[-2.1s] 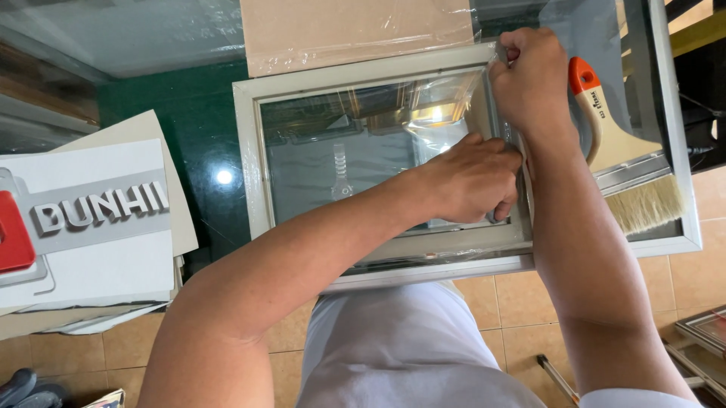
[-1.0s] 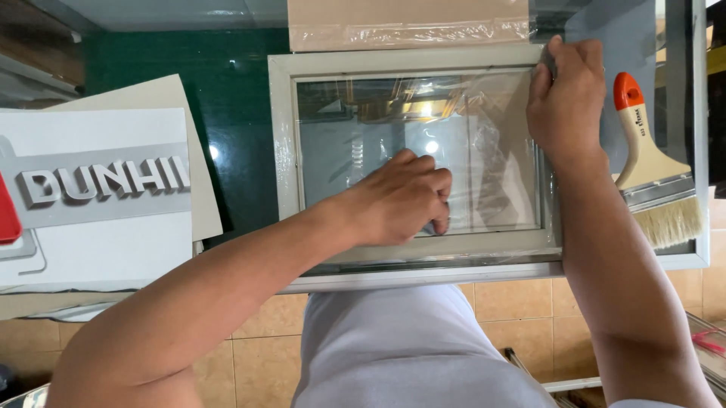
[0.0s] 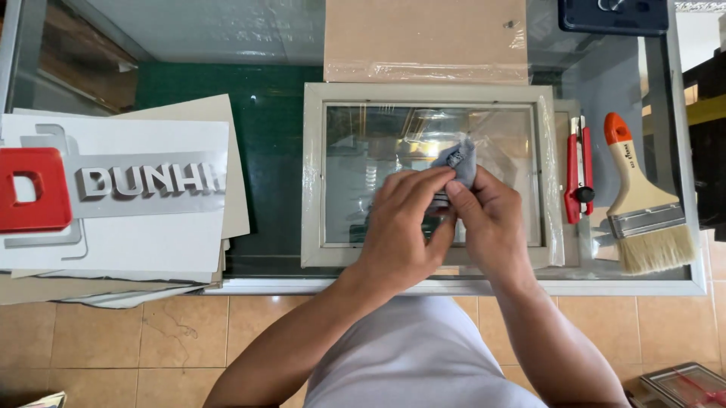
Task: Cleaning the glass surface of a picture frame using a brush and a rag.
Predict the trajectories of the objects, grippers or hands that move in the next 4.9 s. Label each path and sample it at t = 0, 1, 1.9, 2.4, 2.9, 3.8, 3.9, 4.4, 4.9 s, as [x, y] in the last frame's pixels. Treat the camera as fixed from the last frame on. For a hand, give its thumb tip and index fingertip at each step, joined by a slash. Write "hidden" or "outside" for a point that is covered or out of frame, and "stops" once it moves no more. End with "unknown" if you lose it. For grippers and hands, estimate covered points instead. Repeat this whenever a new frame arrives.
grey-blue denim rag: [456, 168] [376, 117] [447, 209] [521, 210] [374, 204] [477, 179] [437, 172] [415, 166] [422, 143]
left hand: [448, 217]/[450, 173] [308, 98]/[308, 75] [324, 111]/[289, 74] [353, 282]/[299, 180] [360, 268]/[300, 177] [356, 274]/[309, 178] [357, 272]/[309, 177] [358, 279]/[310, 181] [359, 269]/[310, 177]
right hand: [449, 184]/[439, 179] [386, 142]/[377, 116] [447, 211]/[434, 186] [517, 214]/[523, 188] [374, 206]/[374, 188] [479, 177]/[481, 157] [439, 172]/[437, 155] [420, 164]/[413, 145] [426, 156]/[424, 138]

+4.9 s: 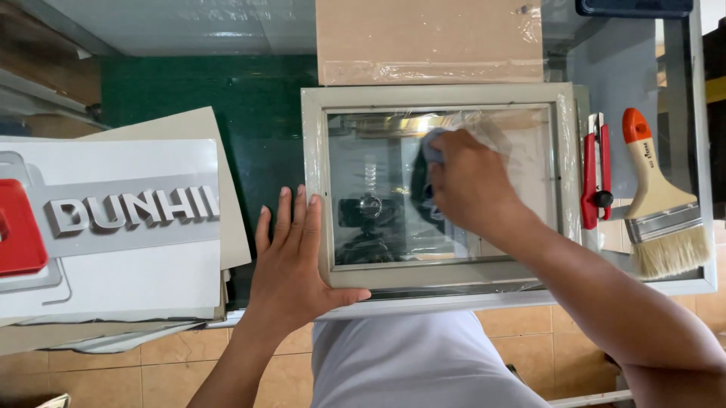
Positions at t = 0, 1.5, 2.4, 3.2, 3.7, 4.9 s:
grey-blue denim rag: [432, 153] [333, 137] [335, 122] [502, 125] [556, 184] [461, 248]
left hand: [370, 297]/[309, 198] [361, 306]/[303, 205] [313, 125]/[319, 99] [311, 132]/[316, 100] [308, 137]/[315, 104] [370, 311]/[295, 218]
right hand: [436, 167]/[434, 147] [348, 146]/[326, 122] [336, 156]/[329, 124] [524, 149]/[502, 115] [562, 189]/[547, 170] [484, 267]/[452, 259]

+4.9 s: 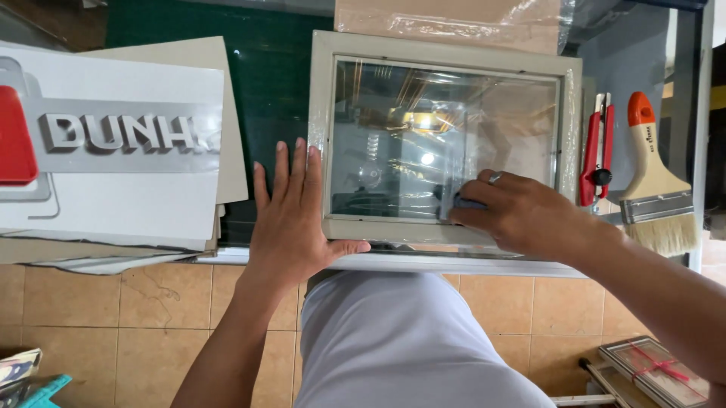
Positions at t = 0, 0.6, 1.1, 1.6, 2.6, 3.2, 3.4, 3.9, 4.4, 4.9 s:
grey-blue denim rag: [465, 203] [332, 188] [345, 72] [349, 210] [418, 110] [355, 145] [463, 171] [347, 83] [507, 88] [557, 176]
right hand: [486, 223]/[456, 212] [340, 192]/[337, 175] [357, 81]/[352, 60] [375, 226]/[353, 212] [425, 136]/[428, 111] [371, 164]/[370, 147] [468, 173]/[475, 156] [361, 119]/[345, 84] [530, 112]/[506, 88] [566, 163]/[549, 153]

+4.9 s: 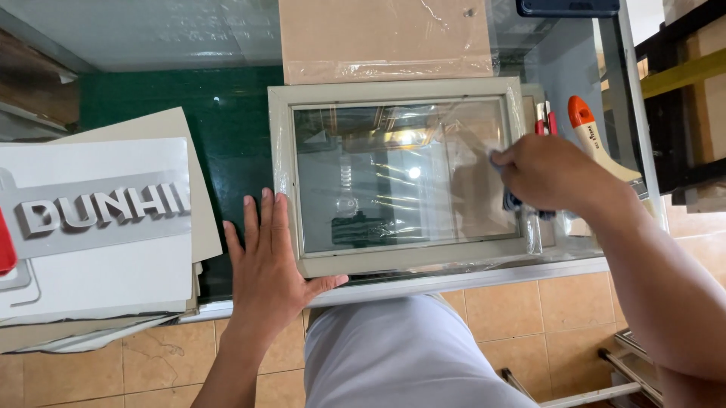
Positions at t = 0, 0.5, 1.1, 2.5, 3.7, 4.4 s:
grey-blue denim rag: [507, 181] [529, 209] [386, 224] [354, 197] [501, 132] [519, 180]
left hand: [347, 281]/[279, 198] [346, 281]/[277, 200] [346, 282]/[274, 199] [328, 278]/[265, 198] [288, 112]/[281, 86] [287, 111]/[281, 86]
right hand: [511, 169]/[496, 161] [549, 222]/[516, 218] [405, 232]/[387, 227] [343, 194]/[328, 174] [505, 114]/[496, 110] [515, 168]/[512, 146]

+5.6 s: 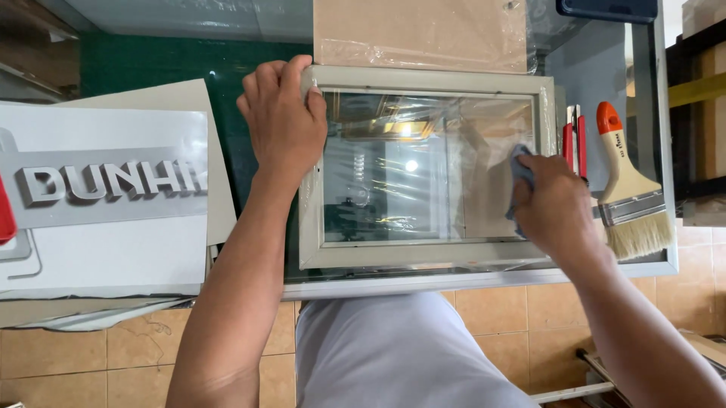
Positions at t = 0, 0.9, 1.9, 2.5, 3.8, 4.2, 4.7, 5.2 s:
grey-blue denim rag: [522, 176] [530, 195] [343, 236] [396, 145] [483, 116] [528, 176] [486, 135] [500, 99]
left hand: [316, 93]/[309, 61] [320, 91]/[311, 64] [315, 87]/[311, 64] [394, 76]/[370, 47] [481, 83]/[454, 65] [505, 71]/[487, 73] [490, 135]/[485, 119] [486, 121]/[514, 99]
right hand: [524, 183]/[524, 158] [534, 199]/[537, 177] [381, 235]/[348, 231] [426, 163]/[397, 150] [498, 153]/[476, 139] [526, 182]/[523, 164] [528, 139]/[533, 112] [538, 98]/[546, 80]

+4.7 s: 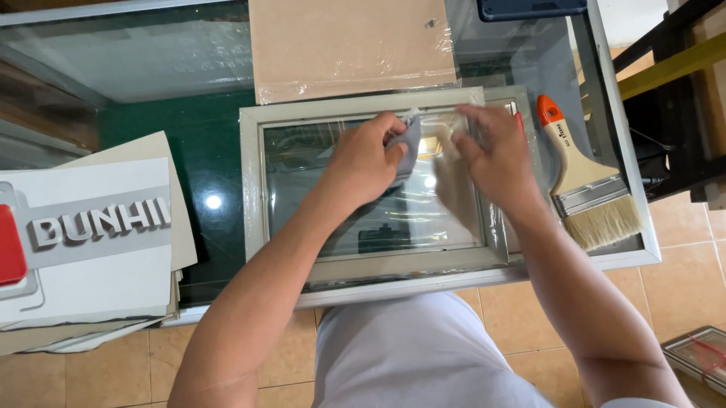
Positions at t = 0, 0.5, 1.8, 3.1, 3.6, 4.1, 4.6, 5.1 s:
grey-blue denim rag: [405, 147] [425, 111] [469, 218] [357, 205] [361, 248] [360, 255] [345, 246] [334, 231]
left hand: [406, 147]/[402, 132] [417, 133]/[440, 108] [457, 229]/[481, 234] [346, 231]/[337, 184] [323, 255]/[324, 237] [345, 254]/[338, 231] [347, 251]/[344, 234] [331, 247]/[338, 224]
right hand: [454, 144]/[455, 118] [470, 102]/[474, 85] [468, 96]/[467, 78] [376, 208]/[362, 180] [384, 229]/[373, 217] [374, 240]/[369, 224] [369, 247]/[374, 227] [371, 258]/[357, 239]

